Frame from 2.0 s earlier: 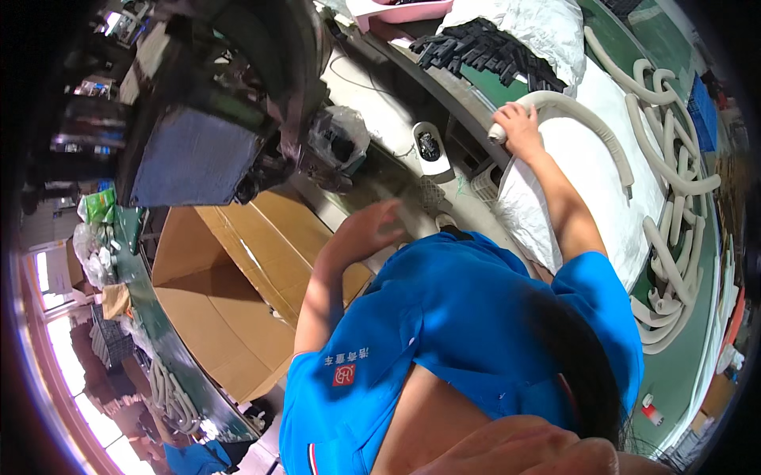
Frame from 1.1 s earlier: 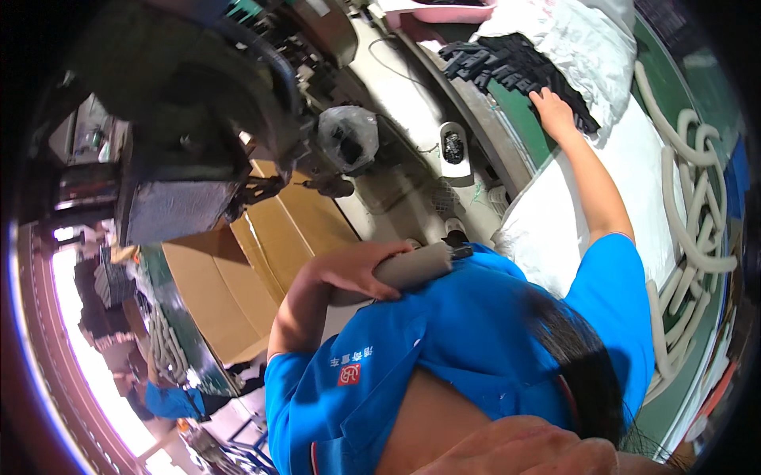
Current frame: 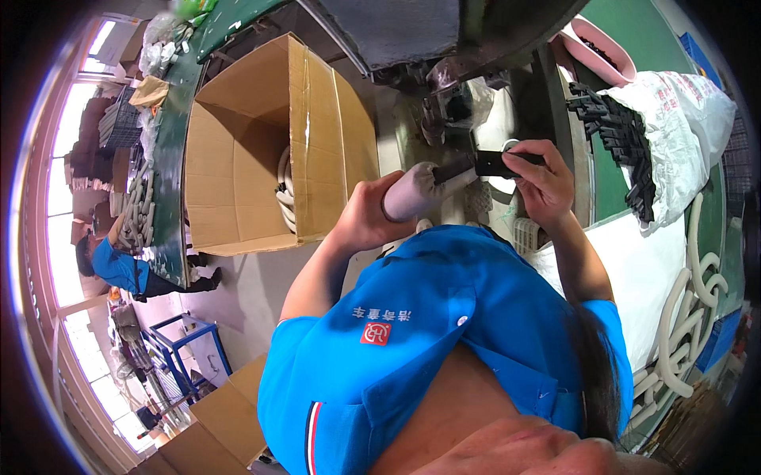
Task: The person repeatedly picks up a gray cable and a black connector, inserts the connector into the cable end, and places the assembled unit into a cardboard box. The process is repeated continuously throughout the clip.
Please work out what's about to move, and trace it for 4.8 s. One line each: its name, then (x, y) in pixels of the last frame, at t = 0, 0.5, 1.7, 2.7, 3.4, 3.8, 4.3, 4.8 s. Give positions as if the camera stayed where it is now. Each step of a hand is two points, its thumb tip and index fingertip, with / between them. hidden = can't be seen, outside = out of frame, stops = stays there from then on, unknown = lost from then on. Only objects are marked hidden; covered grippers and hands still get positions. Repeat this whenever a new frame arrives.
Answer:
curved gray padded tube: (407, 197) (404, 205) (390, 135) (392, 134) (388, 167) (355, 194) (385, 208) (430, 222)
black plastic connector: (502, 164) (465, 184) (454, 113) (475, 103) (457, 164) (415, 175) (446, 209) (452, 222)
left hand: (414, 221)/(416, 189) (403, 226)/(415, 198) (398, 151)/(395, 135) (402, 149)/(394, 142) (383, 184)/(392, 164) (352, 213)/(358, 198) (395, 225)/(401, 195) (442, 227)/(444, 212)
right hand: (510, 175)/(499, 161) (480, 184)/(458, 159) (460, 86)/(459, 73) (470, 113)/(471, 109) (464, 90)/(466, 96) (443, 94)/(446, 102) (446, 170)/(425, 188) (456, 169)/(433, 156)

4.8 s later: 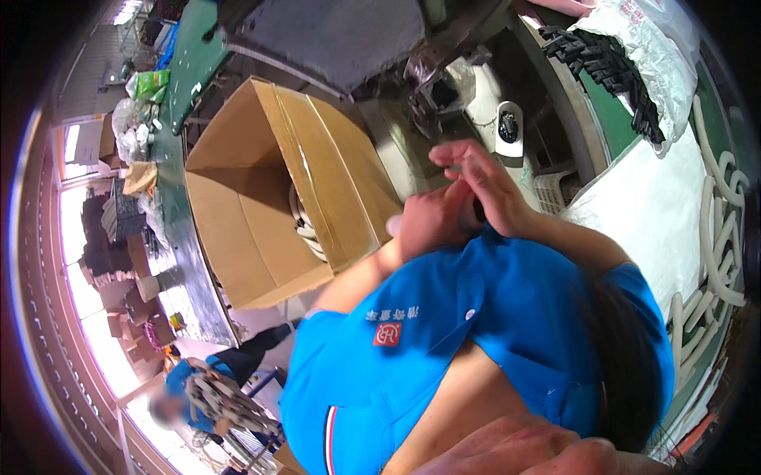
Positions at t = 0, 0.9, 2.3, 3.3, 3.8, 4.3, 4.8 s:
curved gray padded tube: (458, 217) (530, 165) (476, 178) (409, 163) (397, 151) (403, 139) (400, 135)
black plastic connector: hidden hidden (537, 91) (440, 104) (443, 100) (454, 90) (442, 88)
left hand: (471, 218)/(468, 203) (559, 193)/(546, 98) (500, 204)/(483, 158) (429, 176)/(425, 132) (416, 154)/(403, 117) (400, 154)/(393, 130) (397, 154)/(386, 129)
right hand: (468, 160)/(439, 153) (477, 242)/(471, 220) (551, 66)/(538, 70) (442, 88)/(437, 80) (446, 59)/(448, 73) (455, 88)/(453, 82) (445, 79)/(446, 80)

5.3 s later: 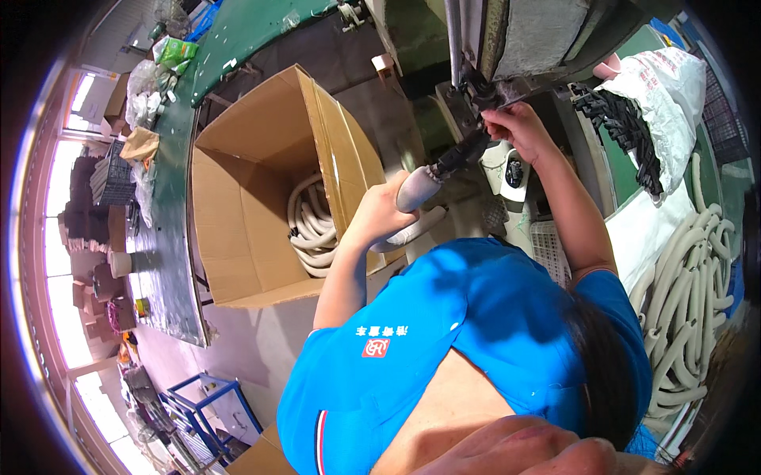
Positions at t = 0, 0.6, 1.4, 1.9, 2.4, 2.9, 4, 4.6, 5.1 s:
curved gray padded tube: (410, 196) (529, 197) (554, 186) (535, 185) (462, 226) (209, 309) hidden hidden hidden
curved gray padded tube: hidden hidden hidden hidden hidden hidden (646, 272) (556, 187) (532, 186)
black plastic connector: (463, 152) (562, 131) (583, 128) (556, 149) (519, 199) (349, 259) hidden hidden hidden
left hand: (416, 211)/(414, 187) (537, 214)/(526, 177) (553, 204)/(537, 168) (528, 199)/(521, 173) (464, 241)/(461, 210) (290, 276)/(282, 274) (515, 221)/(525, 210) (604, 203)/(623, 170) (531, 204)/(528, 173)
right hand: (485, 112)/(486, 121) (526, 207)/(558, 166) (566, 183)/(586, 158) (537, 181)/(548, 176) (538, 181)/(533, 176) (352, 246)/(360, 244) (644, 271)/(655, 275) (605, 202)/(602, 191) (622, 167)/(625, 163)

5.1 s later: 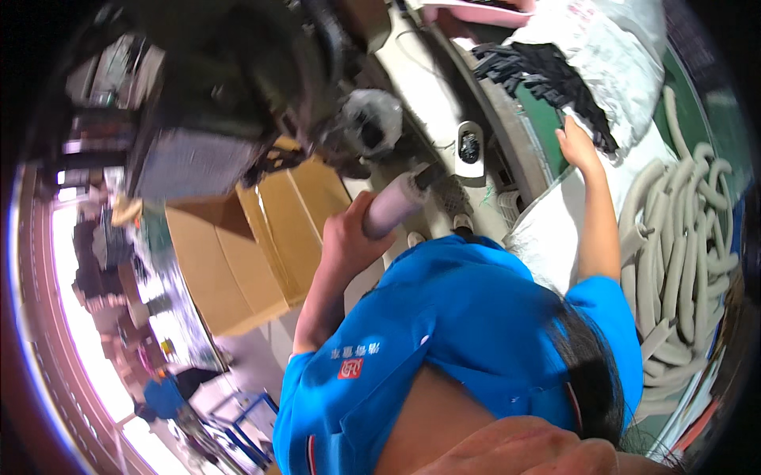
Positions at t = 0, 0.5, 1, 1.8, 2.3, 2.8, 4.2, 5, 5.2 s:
curved gray padded tube: (388, 208) (360, 232) (358, 266) (316, 185) (323, 187) (325, 183) (312, 235) (372, 253) (389, 237)
black plastic connector: hidden (426, 188) (384, 235) (364, 130) (368, 133) (396, 113) (350, 194) (406, 243) (228, 231)
left hand: (389, 227)/(378, 197) (363, 249)/(351, 226) (357, 281)/(348, 258) (321, 204)/(311, 179) (326, 206)/(320, 191) (329, 202)/(321, 187) (318, 255)/(315, 233) (382, 261)/(369, 241) (275, 238)/(270, 232)
right hand: (557, 129)/(564, 121) (430, 181)/(426, 199) (378, 226)/(398, 228) (362, 114)/(367, 110) (360, 112)/(360, 118) (389, 120)/(393, 118) (351, 125)/(351, 136) (385, 197)/(359, 202) (475, 173)/(494, 163)

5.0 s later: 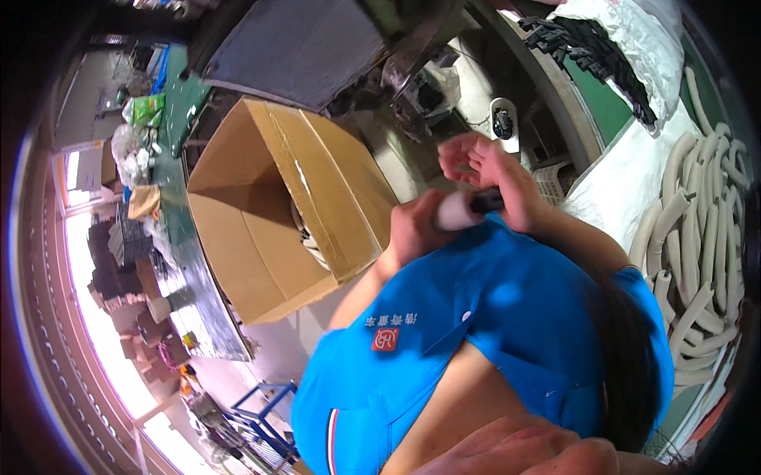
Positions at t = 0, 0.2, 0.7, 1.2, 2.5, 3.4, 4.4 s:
curved gray padded tube: (449, 214) (460, 200) (529, 176) (533, 169) (540, 144) (498, 162) (420, 160)
black plastic connector: (486, 202) (273, 197) hidden hidden hidden hidden hidden
black plastic connector: hidden hidden hidden hidden hidden (550, 87) (435, 110)
left hand: (459, 223)/(446, 200) (332, 203)/(324, 197) (512, 159)/(491, 91) (579, 130)/(555, 65) (546, 163)/(535, 102) (512, 178)/(497, 128) (431, 174)/(416, 140)
right hand: (487, 141)/(450, 150) (547, 132)/(557, 127) (487, 233)/(489, 212) (482, 237)/(480, 212) (540, 134)/(547, 133) (558, 61)/(554, 72) (429, 78)/(429, 88)

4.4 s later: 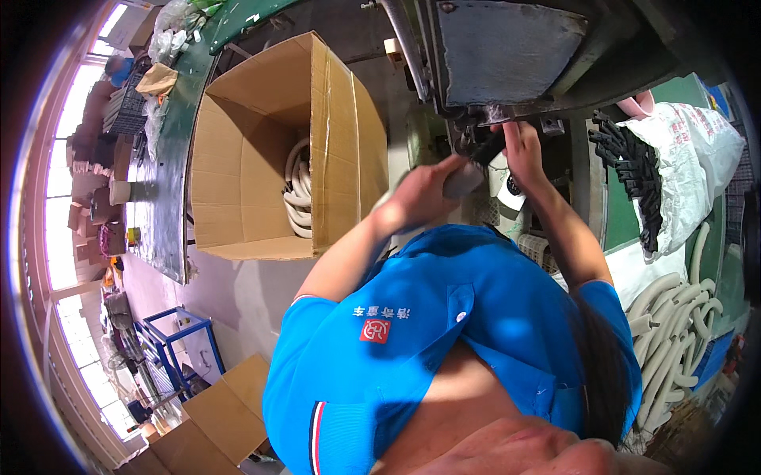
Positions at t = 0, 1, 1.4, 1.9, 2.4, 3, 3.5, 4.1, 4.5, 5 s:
curved gray padded tube: (457, 184) (441, 156) (442, 153) (282, 218) (265, 181) hidden hidden hidden hidden hidden
curved gray padded tube: hidden hidden hidden hidden hidden (545, 354) (565, 216) (521, 208) (485, 209) (439, 169)
black plastic connector: (490, 147) (493, 124) (496, 121) (215, 168) (280, 131) hidden hidden hidden hidden hidden
black plastic connector: hidden hidden hidden hidden hidden hidden hidden (620, 179) (564, 189) (485, 142)
left hand: (460, 201)/(462, 165) (448, 173)/(461, 133) (449, 173)/(461, 125) (252, 197)/(250, 155) (263, 187)/(245, 155) (471, 240)/(490, 215) (563, 236)/(577, 206) (522, 226)/(529, 195) (488, 226)/(492, 197) (437, 187)/(436, 155)
right hand: (503, 119)/(495, 126) (484, 131)/(484, 131) (497, 117)/(499, 118) (485, 125)/(486, 126) (494, 151)/(495, 149) (571, 325)/(577, 326) (585, 230)/(581, 224) (621, 172)/(624, 170) (581, 186)/(569, 179) (502, 124)/(489, 134)

